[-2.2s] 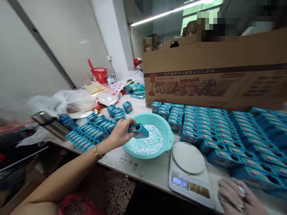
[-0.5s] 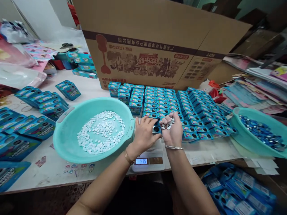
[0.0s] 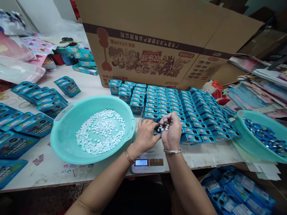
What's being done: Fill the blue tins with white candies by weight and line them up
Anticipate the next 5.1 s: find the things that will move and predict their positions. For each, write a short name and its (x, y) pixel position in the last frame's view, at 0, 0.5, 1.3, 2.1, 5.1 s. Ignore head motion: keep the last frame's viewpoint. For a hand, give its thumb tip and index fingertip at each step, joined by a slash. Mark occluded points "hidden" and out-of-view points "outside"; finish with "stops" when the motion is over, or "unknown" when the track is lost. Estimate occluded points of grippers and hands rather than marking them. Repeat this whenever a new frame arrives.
blue candy tin: (157, 128) (156, 132) (154, 136) (157, 133) (223, 145)
handful of white candies: (164, 125) (183, 125) hidden hidden hidden
left hand: (160, 133)/(160, 127) (163, 136)/(159, 121) (124, 162)/(127, 153) (156, 132)/(156, 133) (1, 174)/outside
right hand: (174, 110)/(169, 119) (186, 112)/(186, 121) (201, 152)/(204, 158) (196, 146)/(194, 152) (220, 143)/(218, 134)

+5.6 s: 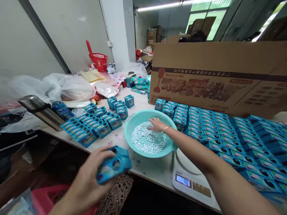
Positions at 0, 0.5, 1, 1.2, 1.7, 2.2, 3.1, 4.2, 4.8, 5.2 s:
blue candy tin: (111, 155) (192, 186) (192, 169) (192, 162) (195, 147) (197, 148) (195, 148) (201, 148) stops
blue candy tin: (114, 167) (160, 177) (197, 184) (198, 175) (203, 155) (202, 160) (123, 142) stops
handful of white candies: hidden hidden (150, 135) (160, 126) (244, 141) (249, 160) (223, 145) (223, 144) (222, 142) (234, 144)
left hand: (115, 170)/(114, 156) (186, 187)/(188, 184) (189, 193)/(192, 171) (191, 181)/(196, 165) (196, 160)/(202, 150) (197, 164)/(206, 156) unknown
right hand: (147, 129)/(148, 122) (139, 151)/(139, 147) (144, 126)/(145, 132) (155, 117)/(156, 121) (244, 129)/(246, 133) (248, 148)/(253, 153) (231, 130)/(226, 140) (233, 128)/(228, 137) (232, 126)/(226, 137) (243, 129)/(240, 140)

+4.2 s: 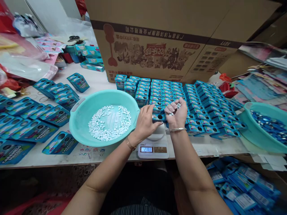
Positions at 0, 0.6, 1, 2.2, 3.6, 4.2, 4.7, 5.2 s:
blue candy tin: (158, 118) (158, 118) (158, 118) (230, 139) hidden (223, 140) stops
blue candy tin: (61, 143) (61, 143) (61, 143) hidden (55, 150) (80, 144) (159, 125) (162, 122)
handful of white candies: (174, 110) (173, 109) (181, 108) (265, 202) hidden (195, 149) (205, 141) (190, 119)
left hand: (161, 122)/(157, 105) (160, 121)/(157, 107) (160, 121)/(157, 106) (233, 144)/(237, 136) (75, 142)/(46, 136) (91, 145)/(83, 128) (155, 127)/(158, 117) (168, 124)/(164, 104)
right hand: (181, 94)/(177, 103) (180, 93)/(176, 103) (188, 93)/(185, 104) (280, 195)/(273, 202) unknown

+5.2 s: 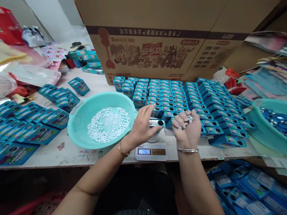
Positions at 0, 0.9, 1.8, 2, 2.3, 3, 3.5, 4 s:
handful of white candies: (187, 121) (167, 116) (196, 128) (190, 127) (185, 121) (173, 114) (188, 117) (175, 113)
left hand: (163, 126)/(158, 105) (163, 126)/(163, 120) (152, 130)/(149, 114) (152, 130)/(149, 115) (155, 130)/(153, 115) (163, 127)/(162, 120) (161, 131)/(159, 114) (159, 129)/(158, 114)
right hand: (192, 107)/(190, 116) (175, 102)/(171, 112) (197, 119)/(198, 126) (192, 115)/(192, 123) (186, 110)/(184, 117) (183, 100)/(175, 111) (193, 104)/(190, 114) (183, 99)/(176, 110)

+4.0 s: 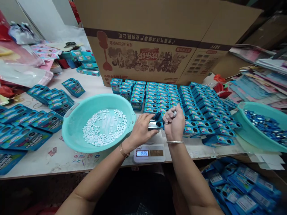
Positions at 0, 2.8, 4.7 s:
blue candy tin: (155, 125) hidden (200, 139)
blue candy tin: hidden outside (147, 120)
blue candy tin: hidden (48, 139) (41, 151)
handful of white candies: (173, 114) (188, 142) (166, 113)
left hand: (158, 131)/(156, 116) (18, 148)/outside (122, 152)/(114, 129)
right hand: (180, 101)/(174, 112) (183, 136)/(188, 138) (175, 98)/(168, 109)

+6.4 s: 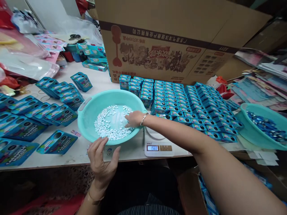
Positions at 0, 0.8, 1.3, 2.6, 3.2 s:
blue candy tin: hidden (161, 119) (166, 119) (103, 110) (157, 113)
left hand: (118, 146)/(109, 138) (118, 143)/(100, 134) (162, 123)/(160, 107) (104, 113)/(104, 106) (155, 115)/(154, 105)
right hand: (124, 128)/(126, 121) (111, 112)/(108, 115) (185, 109)/(177, 111) (186, 120)/(182, 121) (197, 125)/(191, 126)

